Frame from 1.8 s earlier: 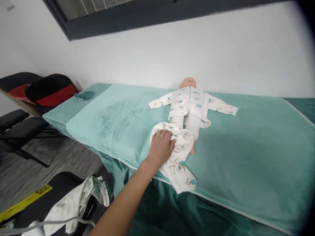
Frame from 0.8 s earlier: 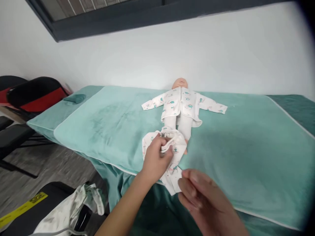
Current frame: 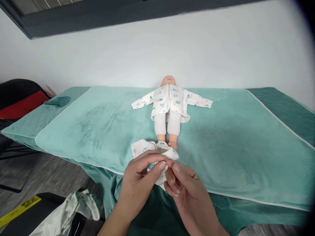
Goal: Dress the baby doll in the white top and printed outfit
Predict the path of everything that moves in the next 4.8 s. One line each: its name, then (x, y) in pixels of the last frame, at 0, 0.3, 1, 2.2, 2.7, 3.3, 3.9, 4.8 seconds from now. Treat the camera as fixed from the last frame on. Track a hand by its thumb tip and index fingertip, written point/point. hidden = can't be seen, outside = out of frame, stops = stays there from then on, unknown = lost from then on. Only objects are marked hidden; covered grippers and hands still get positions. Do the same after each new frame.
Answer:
white printed baby pants: (155, 159) (159, 170) (153, 168) (156, 154) (161, 156) (169, 157) (173, 153) (174, 134)
left hand: (164, 163)/(170, 162) (158, 158)/(162, 159) (151, 131)/(149, 136) (147, 122)/(155, 118) (158, 147)/(162, 140) (174, 138)/(174, 139) (182, 134)/(182, 135) (169, 110)/(172, 109)
right hand: (174, 164)/(165, 170) (175, 160)/(171, 147) (150, 162)/(155, 157) (162, 125)/(154, 124) (166, 126)/(158, 126) (185, 143)/(181, 140) (188, 132)/(185, 129) (187, 112)/(185, 113)

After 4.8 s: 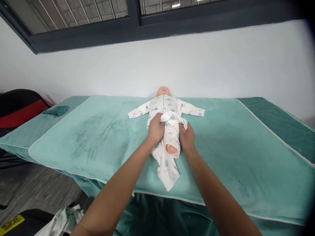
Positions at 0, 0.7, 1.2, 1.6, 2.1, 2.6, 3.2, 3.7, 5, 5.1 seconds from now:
white printed baby pants: (168, 144) (165, 148) (167, 146) (166, 150) (168, 147) (167, 148) (164, 138) (164, 135) (168, 137) (168, 137)
left hand: (163, 121)/(166, 119) (158, 127)/(158, 124) (161, 129)/(160, 126) (153, 124)/(152, 126) (162, 130)/(158, 123) (157, 128)/(158, 128) (159, 116)/(157, 114) (162, 123)/(159, 116) (161, 119)/(161, 121) (161, 120)/(161, 121)
right hand: (181, 122)/(179, 123) (157, 126)/(162, 128) (166, 120)/(168, 118) (158, 136)/(158, 132) (160, 121)/(159, 121) (159, 127)/(159, 127) (160, 128)/(155, 124) (161, 117)/(158, 118) (168, 114)/(161, 117) (167, 115)/(161, 118)

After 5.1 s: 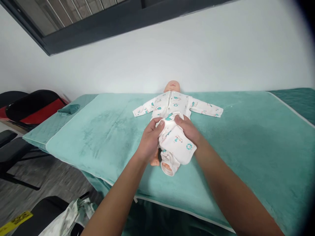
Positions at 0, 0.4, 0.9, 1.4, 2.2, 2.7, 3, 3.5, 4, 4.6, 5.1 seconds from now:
white printed baby pants: (174, 143) (167, 152) (165, 158) (165, 161) (159, 155) (162, 151) stops
left hand: (166, 122)/(166, 123) (156, 142)/(156, 137) (152, 157)/(154, 153) (149, 162)/(150, 155) (145, 143)/(145, 140) (142, 130)/(141, 129) (147, 153)/(150, 148) (144, 139)/(142, 143) (145, 134)/(145, 134) (162, 127)/(160, 115) (136, 117)/(136, 118)
right hand: (174, 116)/(167, 118) (160, 143)/(154, 135) (160, 148)/(162, 141) (158, 152)/(163, 150) (159, 149)/(156, 144) (164, 133)/(166, 134) (164, 137)/(163, 135) (160, 140)/(162, 141) (154, 140)/(156, 136) (169, 122)/(175, 123) (218, 118)/(220, 127)

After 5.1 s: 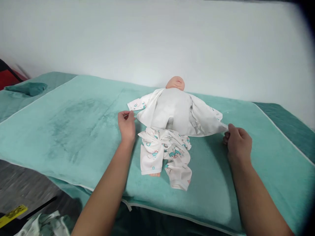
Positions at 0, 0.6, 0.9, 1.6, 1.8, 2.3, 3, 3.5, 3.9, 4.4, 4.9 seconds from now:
white printed baby pants: (165, 154) (167, 155) (168, 154) (170, 140) (171, 140) (172, 139) (172, 141) (171, 143) (170, 143) (168, 140) (169, 138)
white printed baby top: (176, 110) (175, 97) stops
left hand: (134, 113)/(134, 114) (152, 134)/(152, 133) (152, 136)/(150, 136) (156, 106)/(154, 107) (156, 116)/(158, 112) (159, 119)/(162, 112) (162, 108)/(159, 108) (158, 107)/(158, 108) (157, 102)/(156, 103) (160, 98)/(161, 97) (160, 92)/(157, 93)
right hand: (226, 124)/(226, 134) (186, 146)/(189, 146) (189, 142)/(189, 143) (190, 108)/(191, 112) (187, 116)/(188, 116) (190, 122)/(189, 118) (188, 111)/(194, 112) (191, 110)/(192, 109) (190, 103)/(193, 105) (187, 99)/(187, 101) (186, 95)/(188, 97)

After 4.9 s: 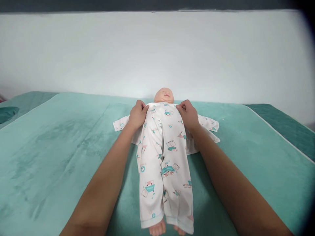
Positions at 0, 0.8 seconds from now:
left hand: (148, 106)/(146, 108) (145, 116)/(148, 111)
right hand: (178, 107)/(181, 109) (184, 117)/(180, 115)

